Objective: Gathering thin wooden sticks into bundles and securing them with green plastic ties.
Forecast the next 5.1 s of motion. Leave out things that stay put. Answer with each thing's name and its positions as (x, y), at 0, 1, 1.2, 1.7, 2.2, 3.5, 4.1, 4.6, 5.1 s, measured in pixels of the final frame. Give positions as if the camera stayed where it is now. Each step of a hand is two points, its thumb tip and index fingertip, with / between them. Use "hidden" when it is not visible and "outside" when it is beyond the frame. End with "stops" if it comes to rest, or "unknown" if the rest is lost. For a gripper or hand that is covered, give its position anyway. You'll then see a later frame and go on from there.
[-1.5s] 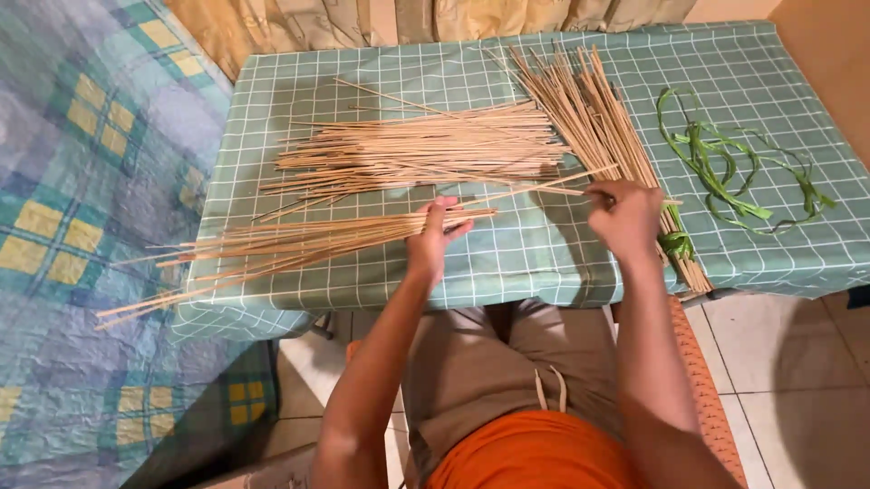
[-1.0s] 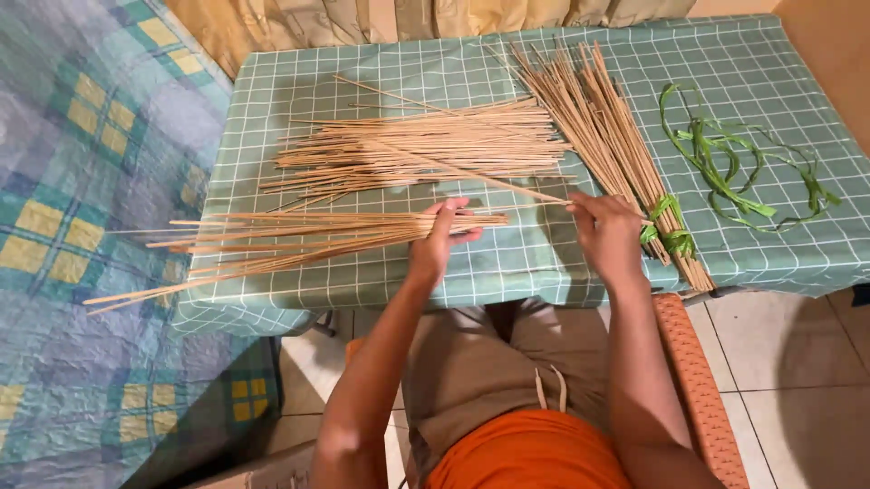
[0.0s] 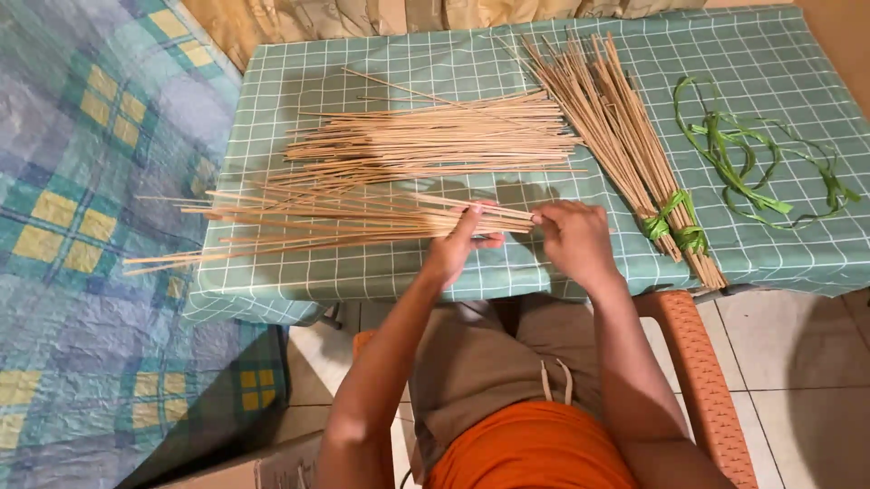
untied bundle of thin wooden sticks: (343, 224) (359, 227) (359, 227) (359, 228) (359, 228) (457, 133) (432, 155) (406, 210) (409, 211)
left hand: (477, 206)/(493, 205) (433, 183)/(446, 177) (443, 192)/(456, 189) (452, 194)/(460, 201) (462, 195)/(471, 198) (497, 215)/(492, 246) (454, 128)/(450, 173) (425, 182)/(455, 191) (424, 184)/(456, 183)
right hand: (541, 220)/(532, 219) (585, 206)/(638, 154) (548, 221)/(589, 171) (531, 225)/(586, 179) (531, 216)/(537, 192) (472, 284)/(474, 294) (542, 261)/(533, 257) (566, 186)/(554, 170) (560, 168)/(556, 165)

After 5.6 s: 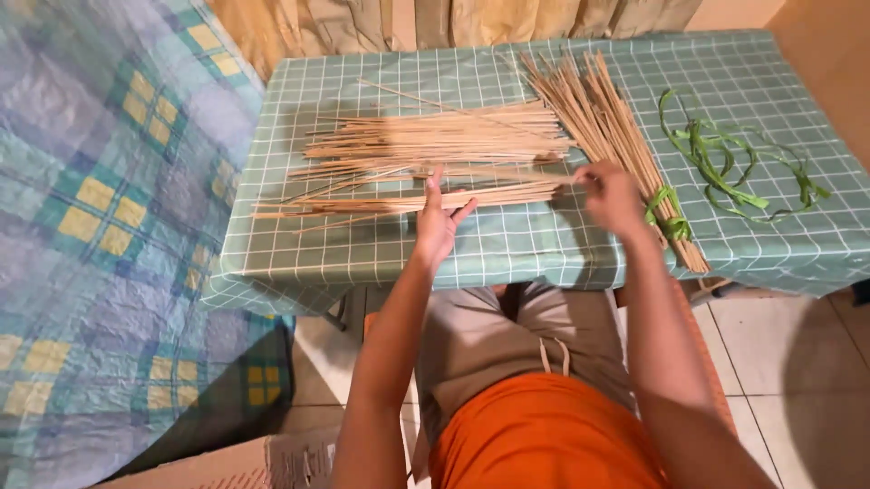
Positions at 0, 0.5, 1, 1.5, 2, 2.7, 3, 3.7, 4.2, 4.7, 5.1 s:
untied bundle of thin wooden sticks: (408, 204) (409, 198) (415, 196) (421, 197) (429, 206) (424, 208) (415, 198) (417, 200) (403, 200) (398, 200) (411, 201)
thin wooden stick: (455, 173) (438, 180) hidden hidden hidden hidden hidden hidden hidden hidden hidden
thin wooden stick: hidden hidden hidden hidden hidden hidden hidden (480, 179) (454, 191) hidden hidden
left hand: (425, 178)/(440, 166) (443, 175)/(458, 172) (426, 177)/(441, 186) (425, 172)/(439, 184) (443, 179)/(457, 196) (454, 188)/(464, 178) (432, 183)/(440, 170) (448, 176)/(460, 163) (431, 176)/(454, 198) (418, 173)/(446, 187) (425, 175)/(450, 191)
right hand: (586, 184)/(576, 181) (561, 202)/(546, 192) (561, 187)/(571, 167) (563, 184)/(578, 154) (565, 158)/(560, 151) (587, 167)/(563, 164) (575, 167)/(569, 164) (578, 183)/(574, 178) (557, 184)/(555, 175) (557, 175)/(560, 162) (587, 152)/(579, 148)

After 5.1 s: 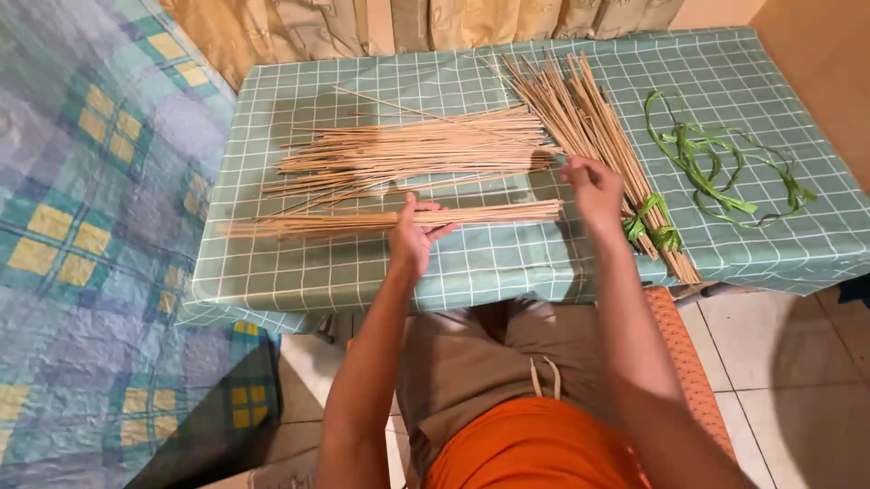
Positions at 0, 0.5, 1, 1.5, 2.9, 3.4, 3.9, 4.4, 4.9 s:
untied bundle of thin wooden sticks: (394, 220) (400, 219) (396, 216) (392, 217) (462, 151) (430, 145) (431, 148) (430, 148) (444, 151)
thin wooden stick: hidden (429, 187) (446, 170) hidden hidden hidden hidden hidden hidden
left hand: (407, 194)/(435, 208) (415, 194)/(440, 211) (412, 188)/(434, 188) (414, 195)/(436, 204) (473, 207)/(494, 213) (427, 189)/(457, 200) (430, 191)/(458, 200) (432, 190)/(463, 196) (454, 193)/(465, 216)
right hand: (576, 165)/(567, 161) (526, 176)/(526, 173) (570, 165)/(561, 164) (548, 197)/(554, 173) (475, 257)/(475, 276) (517, 190)/(511, 184) (547, 200)/(546, 178) (511, 245)/(510, 216) (466, 275)/(468, 252)

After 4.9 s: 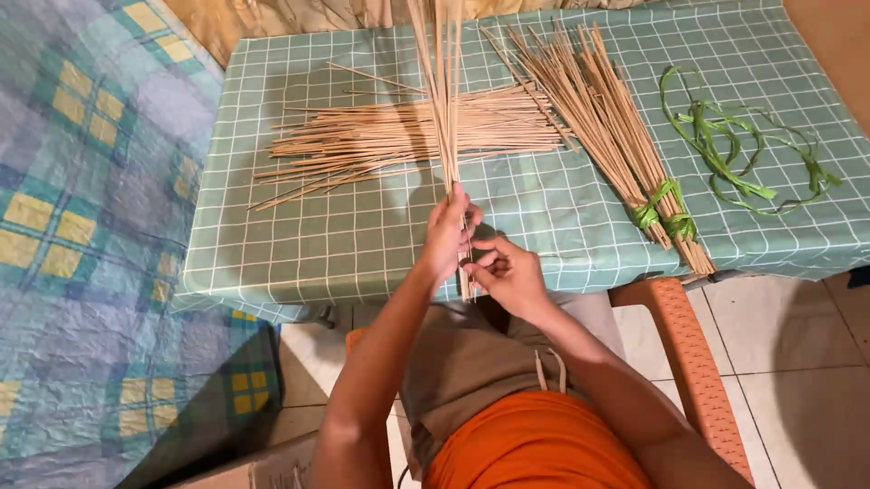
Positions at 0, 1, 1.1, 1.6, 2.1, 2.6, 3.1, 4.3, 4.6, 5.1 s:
untied bundle of thin wooden sticks: (447, 136) (438, 137) (441, 136) (442, 131) (441, 141) (409, 133) (434, 137) (460, 131) (483, 129) (446, 127)
thin wooden stick: hidden hidden hidden (464, 97) (447, 141) hidden hidden hidden hidden hidden
left hand: (458, 182)/(469, 206) (441, 183)/(460, 205) (441, 184)/(460, 206) (443, 184)/(463, 204) (474, 191)/(479, 207) (448, 180)/(452, 210) (448, 182)/(463, 203) (452, 185)/(484, 199) (470, 192)/(493, 209) (443, 182)/(457, 202)
right hand: (470, 268)/(472, 244) (543, 151)/(552, 142) (547, 147)/(559, 133) (570, 159)/(568, 154) (488, 270)/(487, 237) (467, 281)/(464, 250) (466, 339)/(453, 287) (462, 315)/(455, 287) (460, 322)/(454, 289) (552, 148)/(553, 137)

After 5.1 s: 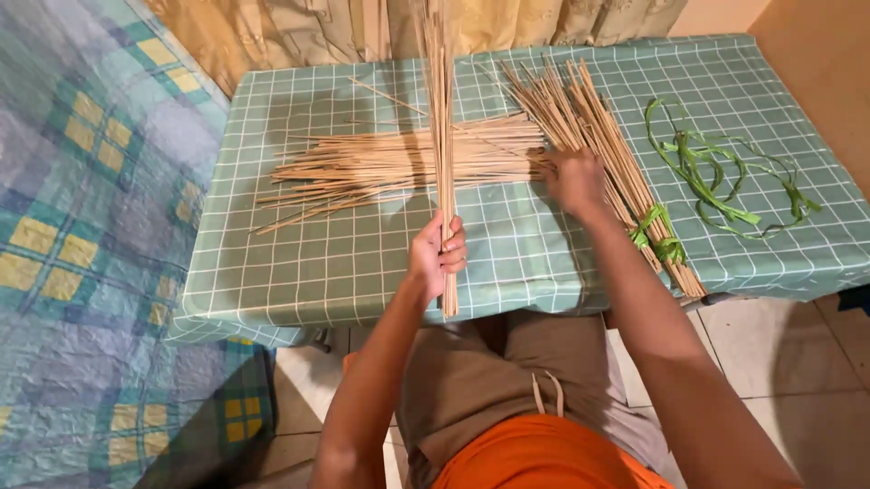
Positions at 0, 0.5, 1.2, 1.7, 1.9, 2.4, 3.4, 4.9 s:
untied bundle of thin wooden sticks: (443, 156) (424, 146) (407, 147) (404, 151) (419, 149) (438, 153) (404, 152) (405, 166)
long thin wooden stick: (457, 128) (478, 172) (495, 204) (504, 160) (460, 190) (443, 163) hidden hidden
left hand: (440, 208)/(454, 227) (429, 204)/(445, 223) (416, 202)/(440, 218) (435, 209)/(444, 218) (452, 211)/(459, 220) (465, 216)/(465, 237) (433, 206)/(446, 219) (397, 201)/(434, 218)
right hand: (545, 175)/(546, 165) (590, 224)/(586, 217) (621, 237)/(613, 229) (605, 236)/(605, 225) (516, 271)/(506, 258) (463, 295)/(463, 296) (579, 219)/(576, 213) (452, 343)/(440, 295)

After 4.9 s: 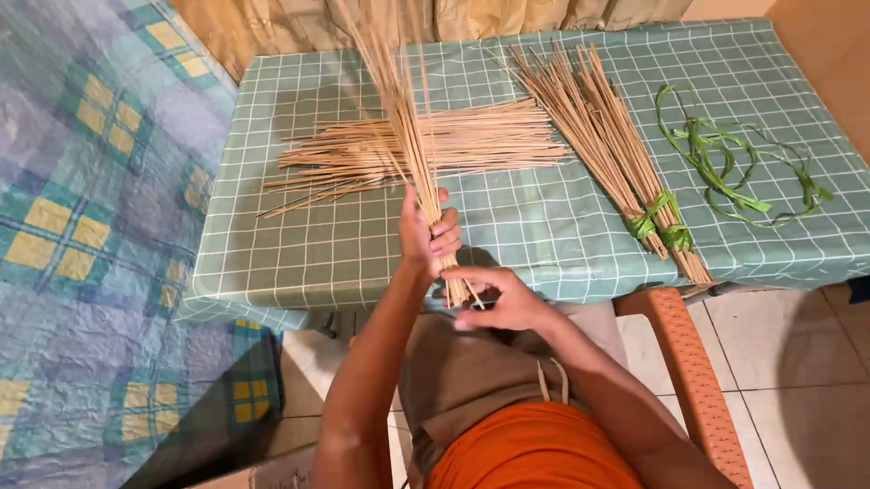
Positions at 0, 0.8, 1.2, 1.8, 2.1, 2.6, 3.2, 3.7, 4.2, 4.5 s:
untied bundle of thin wooden sticks: (413, 147) (426, 144) (431, 140) (420, 130) (411, 131) (409, 130) (408, 129) (389, 127) (396, 129) (444, 137)
small bunch of thin wooden sticks: hidden hidden hidden hidden hidden hidden (445, 157) (476, 131) (529, 95) (491, 123)
left hand: (405, 182)/(441, 199) (425, 183)/(448, 198) (443, 183)/(457, 204) (421, 182)/(444, 207) (415, 182)/(437, 207) (416, 185)/(440, 209) (412, 186)/(440, 210) (422, 190)/(437, 212) (440, 196)/(440, 212) (465, 192)/(481, 205)
right hand: (457, 323)/(446, 275) (451, 322)/(444, 280) (452, 301)/(447, 274) (511, 162)/(505, 149) (517, 162)/(514, 158) (526, 157)/(520, 153) (551, 177)/(539, 153) (591, 197)/(568, 169) (557, 180)/(543, 173) (479, 202)/(468, 201)

